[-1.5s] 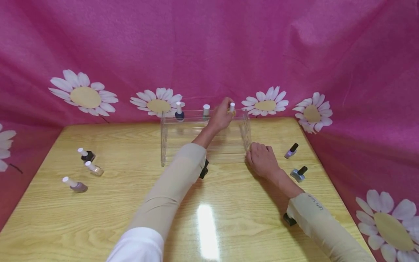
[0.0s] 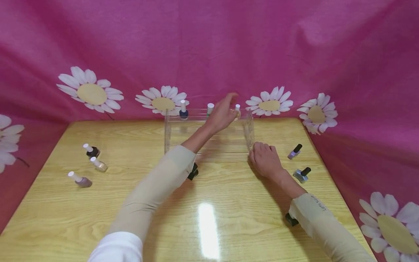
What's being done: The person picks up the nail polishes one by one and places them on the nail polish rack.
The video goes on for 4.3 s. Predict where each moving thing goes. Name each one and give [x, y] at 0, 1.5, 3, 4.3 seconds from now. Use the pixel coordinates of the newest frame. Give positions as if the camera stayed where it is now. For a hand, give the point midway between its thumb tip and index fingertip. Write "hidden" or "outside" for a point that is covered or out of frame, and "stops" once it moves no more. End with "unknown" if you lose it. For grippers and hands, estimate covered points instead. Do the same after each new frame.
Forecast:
left hand: [239, 104] [161, 134] [85, 175] [93, 171]

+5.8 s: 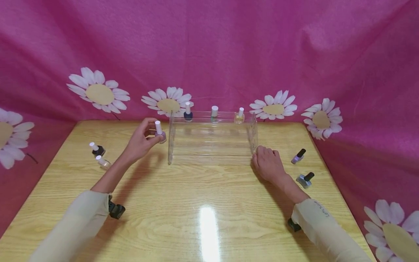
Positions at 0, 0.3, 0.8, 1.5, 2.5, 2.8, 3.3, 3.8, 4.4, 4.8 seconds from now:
mauve nail polish bottle with white cap: [160, 132] [170, 128] [181, 124] [187, 123] stops
left hand: [167, 131] [176, 127] [186, 123] [191, 122] [190, 125] [182, 122] [156, 125] [122, 137] [108, 152] [108, 156]

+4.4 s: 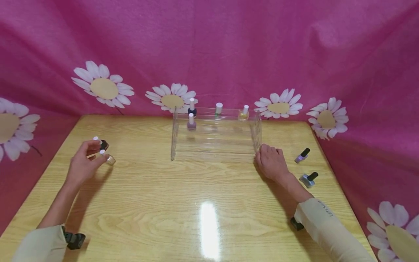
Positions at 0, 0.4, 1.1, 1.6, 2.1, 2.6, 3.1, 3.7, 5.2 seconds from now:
pale beige nail polish bottle with white cap: [108, 158] [108, 158] [111, 156] [114, 156] [128, 151] [143, 141] [163, 138] [196, 128] [220, 122]
left hand: [112, 147] [112, 152] [117, 154] [121, 153] [134, 147] [150, 137] [169, 135] [200, 127] [222, 119]

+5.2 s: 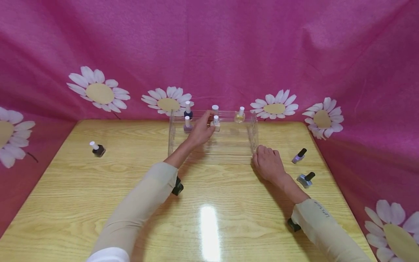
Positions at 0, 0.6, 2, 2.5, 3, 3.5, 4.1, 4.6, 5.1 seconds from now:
left hand: [218, 121] [217, 124] [214, 124] [204, 127] [167, 130] [121, 132] [99, 139] [105, 143] [105, 143]

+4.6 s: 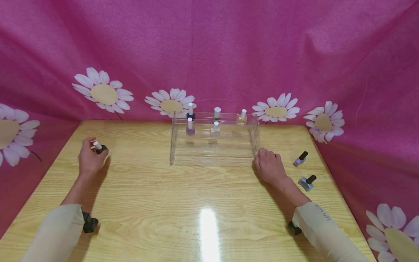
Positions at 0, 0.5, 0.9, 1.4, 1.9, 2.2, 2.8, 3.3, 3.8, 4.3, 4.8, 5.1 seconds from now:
black nail polish bottle with white cap: [100, 148] [100, 147] [101, 147] [110, 141] [132, 133] [144, 130] [167, 127] [194, 126] [222, 128] [239, 129] [240, 128] [240, 126]
left hand: [108, 143] [108, 143] [108, 146] [118, 139] [138, 130] [150, 128] [172, 126] [198, 125] [225, 127] [241, 126] stops

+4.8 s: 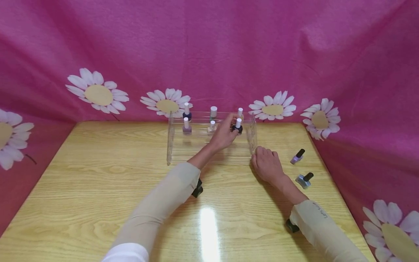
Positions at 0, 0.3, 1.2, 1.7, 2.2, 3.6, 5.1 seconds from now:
left hand: [240, 124] [239, 123] [243, 127] [242, 125] [239, 124] [173, 150] [172, 151]
right hand: [257, 155] [256, 155] [257, 155] [257, 155] [256, 155] [256, 155] [278, 145]

